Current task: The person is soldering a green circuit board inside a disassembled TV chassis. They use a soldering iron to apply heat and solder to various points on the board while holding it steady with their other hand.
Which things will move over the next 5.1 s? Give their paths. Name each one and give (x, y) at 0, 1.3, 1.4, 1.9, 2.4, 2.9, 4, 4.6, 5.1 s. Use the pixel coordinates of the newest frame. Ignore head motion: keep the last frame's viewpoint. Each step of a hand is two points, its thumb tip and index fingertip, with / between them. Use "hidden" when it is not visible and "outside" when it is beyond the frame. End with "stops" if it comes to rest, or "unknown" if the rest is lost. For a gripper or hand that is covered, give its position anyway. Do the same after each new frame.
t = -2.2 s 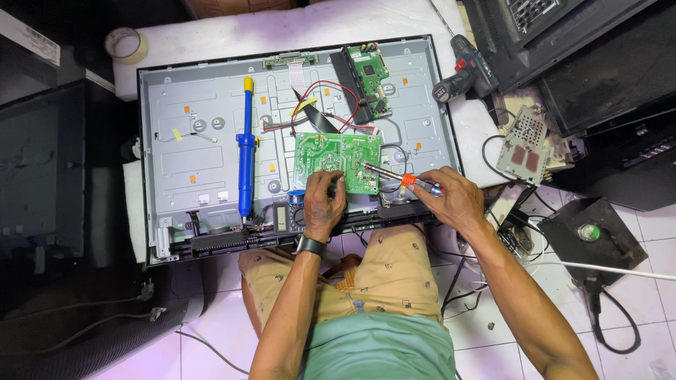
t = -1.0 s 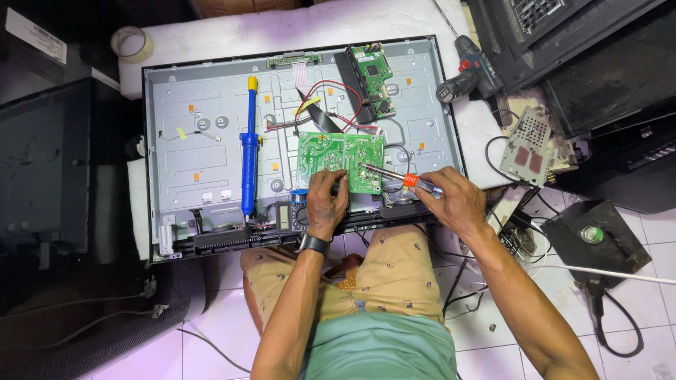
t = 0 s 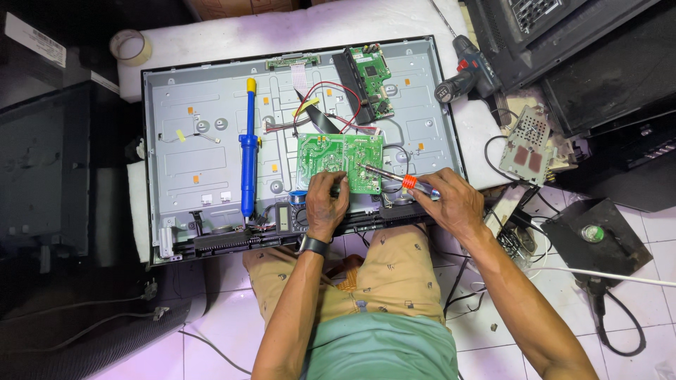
soldering iron with orange collar: (409, 183) (411, 180) (409, 181) (411, 180) (410, 183) (409, 185) (414, 159) (412, 178) (399, 199)
left hand: (343, 179)/(345, 177) (357, 185)/(352, 186) stops
right hand: (415, 190)/(421, 182) (415, 190)/(421, 181) (414, 190)/(421, 181) (415, 189)/(421, 180) (413, 192)/(419, 182) (413, 192)/(419, 183) (420, 167)/(424, 154) (416, 189)/(424, 180) (399, 207)/(409, 207)

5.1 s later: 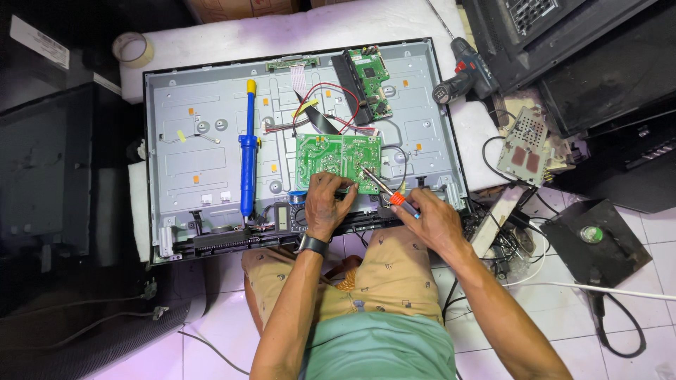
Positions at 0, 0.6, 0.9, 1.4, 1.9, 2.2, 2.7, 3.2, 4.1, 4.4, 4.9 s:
soldering iron with orange collar: (397, 198) (396, 200) (397, 197) (398, 196) (399, 196) (398, 196) (403, 199) (402, 200) (407, 185) stops
left hand: (355, 185)/(349, 186) (356, 184)/(350, 186) (355, 184)/(349, 186) (347, 185)/(343, 189) (341, 180)/(338, 185) stops
right hand: (397, 206)/(407, 207) (398, 206)/(406, 206) (398, 206)/(407, 204) (399, 206)/(408, 203) (400, 207)/(410, 203) (400, 206)/(409, 203) (405, 211)/(415, 206) (404, 210)/(415, 206) (414, 195)/(420, 186) stops

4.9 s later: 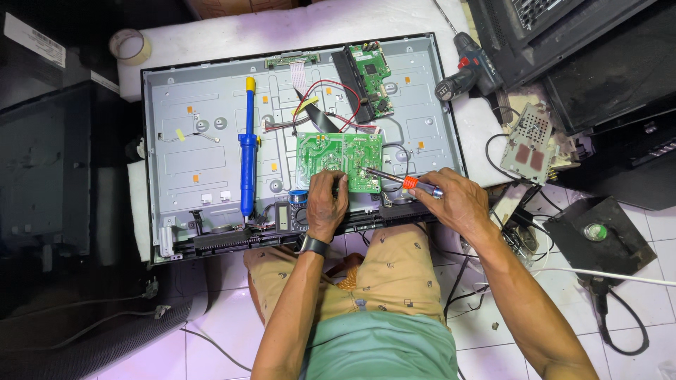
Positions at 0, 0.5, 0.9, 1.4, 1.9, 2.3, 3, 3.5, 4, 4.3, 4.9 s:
left hand: (344, 177)/(343, 180) (346, 177)/(344, 180) (343, 179)/(342, 174) (353, 184)/(333, 165) (353, 185)/(337, 170) (347, 185)/(341, 175) (342, 184)/(347, 176) stops

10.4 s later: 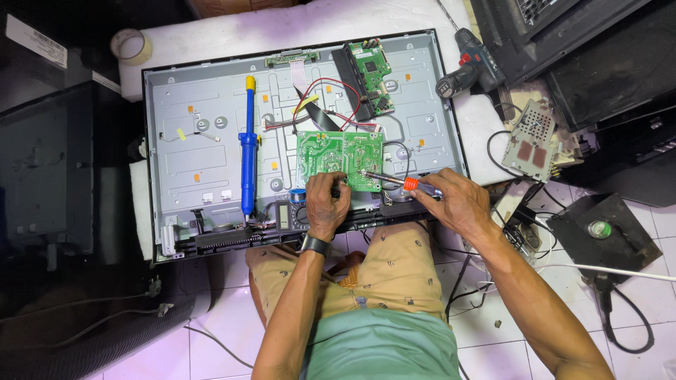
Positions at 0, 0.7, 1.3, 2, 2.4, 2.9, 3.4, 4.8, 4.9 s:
soldering iron with orange collar: (411, 184) (411, 183) (410, 184) (433, 183) (525, 222) (516, 235) (387, 217) (385, 202) (385, 200)
left hand: (339, 183)/(344, 180) (339, 183)/(344, 179) (339, 183)/(344, 179) (332, 178)/(331, 163) (324, 174)/(323, 168) (315, 173)/(314, 170) (335, 170)/(319, 174) (325, 182)/(321, 184) (324, 179)/(322, 182)
right hand: (416, 193)/(422, 184) (416, 192)/(422, 182) (415, 194)/(421, 184) (436, 194)/(445, 182) (527, 225)/(515, 228) (516, 236)/(504, 238) (391, 226)/(390, 228) (389, 215)/(394, 208) (389, 210)/(393, 204)

